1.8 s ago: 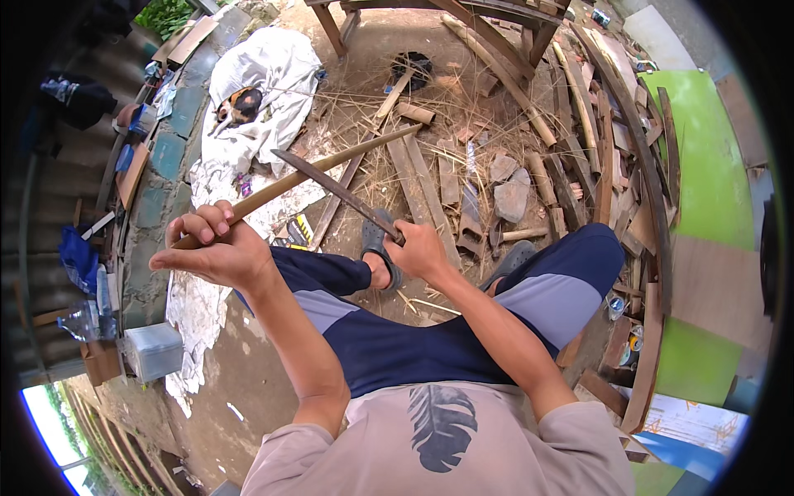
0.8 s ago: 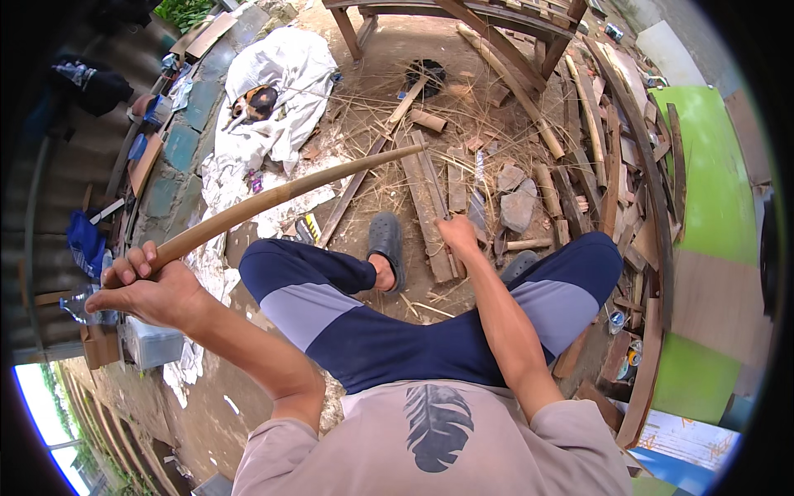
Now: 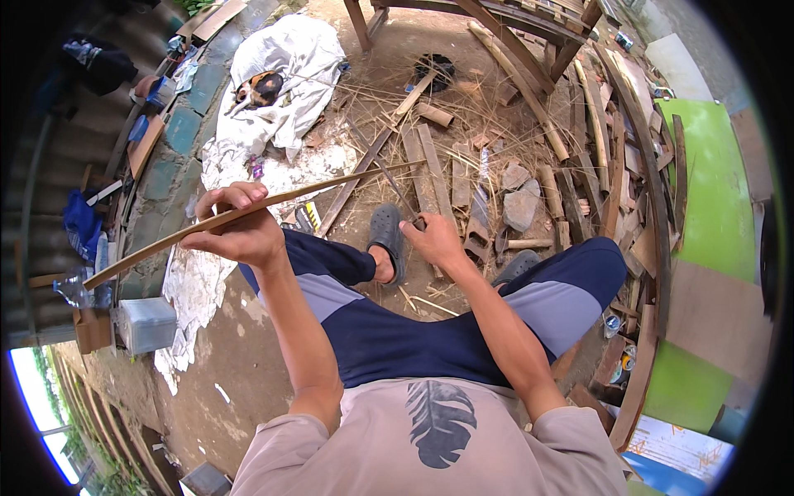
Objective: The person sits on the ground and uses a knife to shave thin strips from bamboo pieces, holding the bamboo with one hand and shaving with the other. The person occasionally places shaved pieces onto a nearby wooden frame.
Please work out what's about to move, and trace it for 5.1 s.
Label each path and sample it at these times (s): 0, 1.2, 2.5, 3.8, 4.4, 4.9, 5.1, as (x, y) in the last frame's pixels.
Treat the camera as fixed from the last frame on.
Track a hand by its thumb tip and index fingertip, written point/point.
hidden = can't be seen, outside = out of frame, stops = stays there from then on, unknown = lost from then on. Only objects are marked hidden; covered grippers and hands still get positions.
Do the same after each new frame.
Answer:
long split bamboo strip: (254, 207) (282, 224) (276, 207) (283, 199) (274, 195) (274, 178) (273, 162)
long dark knife: (390, 177) (379, 189) (428, 189) (372, 178) (367, 181) (379, 171) (414, 173)
left hand: (182, 259)/(222, 193) (243, 253)/(256, 261) (239, 228)/(250, 240) (222, 224)/(237, 239) (211, 217)/(226, 233) (205, 189)/(220, 210) (203, 163)/(219, 187)
right hand: (404, 226)/(419, 233) (410, 236)/(419, 235) (442, 217)/(454, 222) (400, 220)/(407, 219) (405, 218)/(415, 215) (409, 207)/(418, 209) (428, 206)/(433, 208)

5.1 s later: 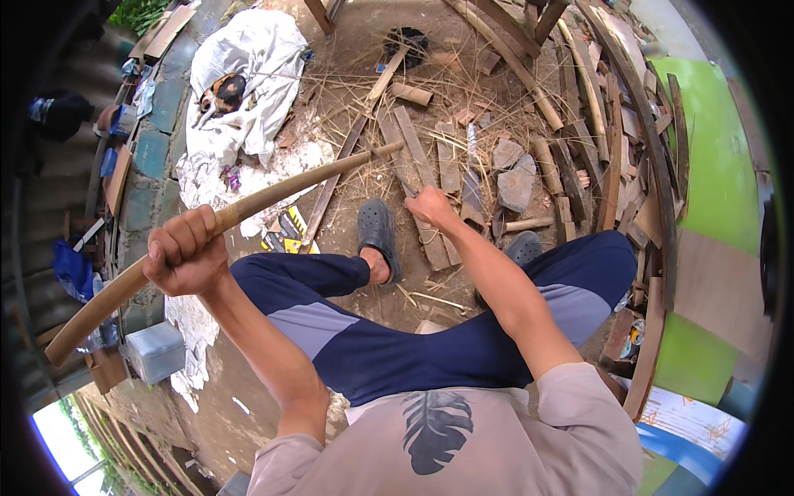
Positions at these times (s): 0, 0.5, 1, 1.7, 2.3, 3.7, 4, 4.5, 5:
long split bamboo strip: (223, 219) (216, 179) (215, 188) (229, 183) (241, 195) (245, 188) (238, 193) (233, 181) (242, 198)
long dark knife: (392, 169) (418, 166) (404, 171) (424, 170) (401, 169) (414, 170) (407, 174) (417, 176) (436, 193)
left hand: (149, 249)/(176, 262) (132, 196)/(153, 216) (129, 211)/(149, 228) (128, 220)/(147, 235) (141, 250)/(155, 260) (132, 237)/(145, 250) (128, 239)/(143, 250) (188, 197)/(204, 156) (239, 171)/(278, 196)
right hand: (413, 202)/(419, 202) (434, 194)/(440, 201) (420, 193)/(429, 197) (435, 200)/(444, 204) (418, 191)/(427, 193) (425, 190)/(436, 198) (424, 195)/(434, 202) (437, 200)/(442, 210) (458, 214)/(465, 225)

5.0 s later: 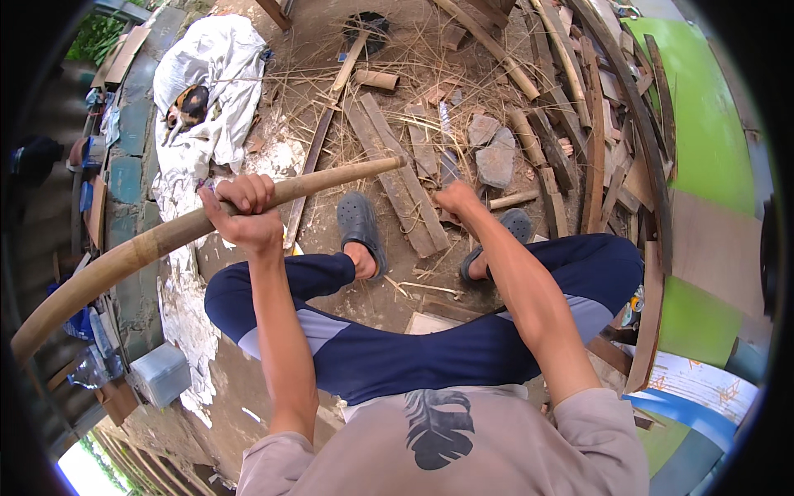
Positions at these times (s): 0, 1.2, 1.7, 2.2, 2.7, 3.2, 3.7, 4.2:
long split bamboo strip: (205, 221) (281, 215) (268, 224) (268, 226) (266, 219) (219, 219) (212, 272) (206, 319)
long dark knife: (414, 179) (400, 181) (422, 191) (401, 192) (425, 204) (435, 187) (385, 197) (305, 231)
left hand: (197, 193)/(241, 211) (257, 221)/(268, 241) (256, 220)/(267, 240) (259, 221)/(271, 239) (266, 211)/(276, 232) (198, 252)/(234, 189) (168, 321)/(174, 256) (181, 354)/(189, 315)
right hand: (439, 198)/(448, 209) (425, 219)/(434, 222) (439, 224)/(446, 226) (429, 225)/(433, 221) (440, 229)/(447, 236) (449, 219)/(454, 230) (412, 245)/(431, 249) (366, 292)/(381, 287)

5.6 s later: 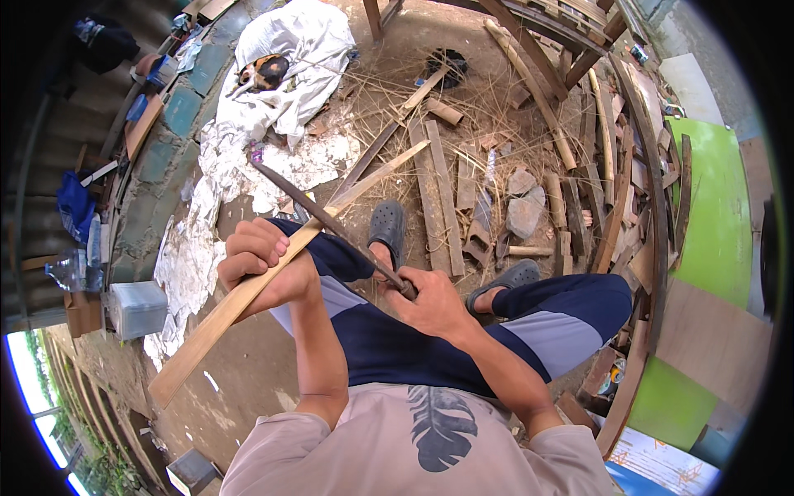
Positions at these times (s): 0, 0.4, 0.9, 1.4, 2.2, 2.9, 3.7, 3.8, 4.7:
long dark knife: (335, 227) (336, 229) (345, 224) (375, 204) (304, 240) (354, 197) (373, 200) (355, 215) (416, 184)
left hand: (225, 330)/(260, 265) (234, 339)/(268, 277) (218, 342)/(257, 283) (235, 345)/(267, 282) (215, 339)/(253, 281) (223, 348)/(262, 286) (212, 338)/(251, 281) (211, 339)/(250, 282) (204, 335)/(243, 275)
right hand: (386, 290)/(396, 290) (397, 286)/(401, 282) (400, 278)/(407, 272) (411, 261)/(416, 258) (373, 284)/(381, 273) (399, 258)/(408, 253) (410, 250)/(419, 248) (408, 255)/(418, 251) (441, 223)/(453, 228)

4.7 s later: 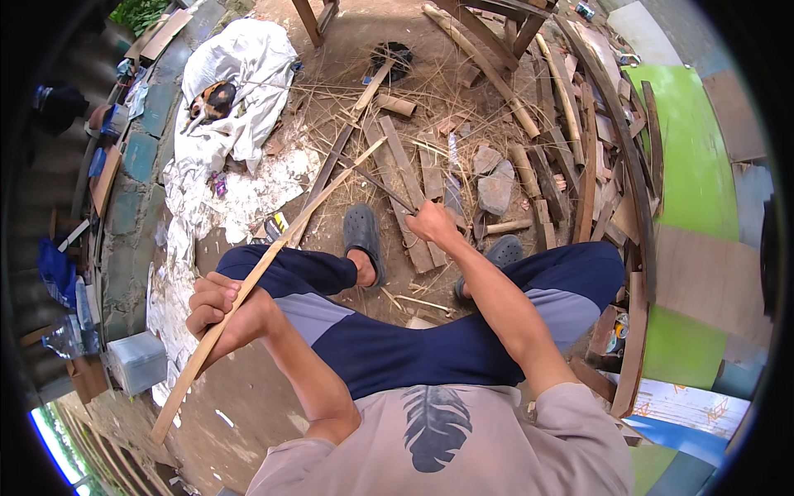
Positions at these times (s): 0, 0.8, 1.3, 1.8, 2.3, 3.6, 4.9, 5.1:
long split bamboo strip: (261, 268) (226, 231) (217, 224) (254, 253) (257, 256) (235, 235) (215, 224) (232, 198)
long dark knife: (378, 185) (410, 192) (313, 168) (340, 197) (323, 200) (328, 183) (367, 118) (373, 116)
left hand: (196, 382)/(220, 315) (136, 333)/(174, 279) (129, 327)/(153, 250) (182, 367)/(205, 298) (189, 373)/(213, 302) (149, 335)/(182, 276) (72, 296)/(110, 242) (90, 234)/(128, 192)
right hand: (410, 218)/(425, 220) (438, 215)/(449, 216) (364, 215)/(377, 218) (387, 246)/(400, 246) (384, 250)/(394, 244) (371, 223)/(378, 219) (388, 191)/(397, 181) (406, 189)/(412, 179)

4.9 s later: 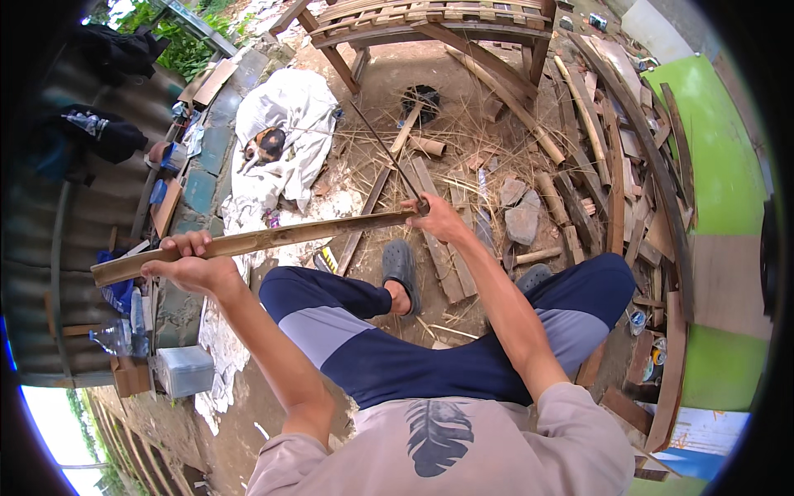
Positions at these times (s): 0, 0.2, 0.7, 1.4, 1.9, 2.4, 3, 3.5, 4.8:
long split bamboo strip: (258, 241) (272, 223) (311, 196) (343, 193) (336, 163) (321, 155) (331, 164) (352, 115) (422, 184)
long dark knife: (390, 156) (394, 154) (456, 147) (642, 194) (441, 131) (388, 112) (538, 183) (574, 171) (633, 224)
left hand: (140, 275)/(176, 244) (159, 238)/(191, 212) (191, 194)/(226, 172) (243, 174)/(276, 164) (267, 149)/(303, 148) (271, 150)/(307, 148) (264, 145)/(304, 138) (202, 87)/(227, 75) (278, 173)/(297, 172)
right hand: (411, 220)/(420, 211) (427, 218)/(433, 209) (463, 221)/(471, 211) (591, 200)/(596, 206) (432, 206)/(445, 204) (387, 185)/(399, 181) (533, 236)/(543, 234) (555, 209)/(564, 211) (587, 208)/(591, 216)

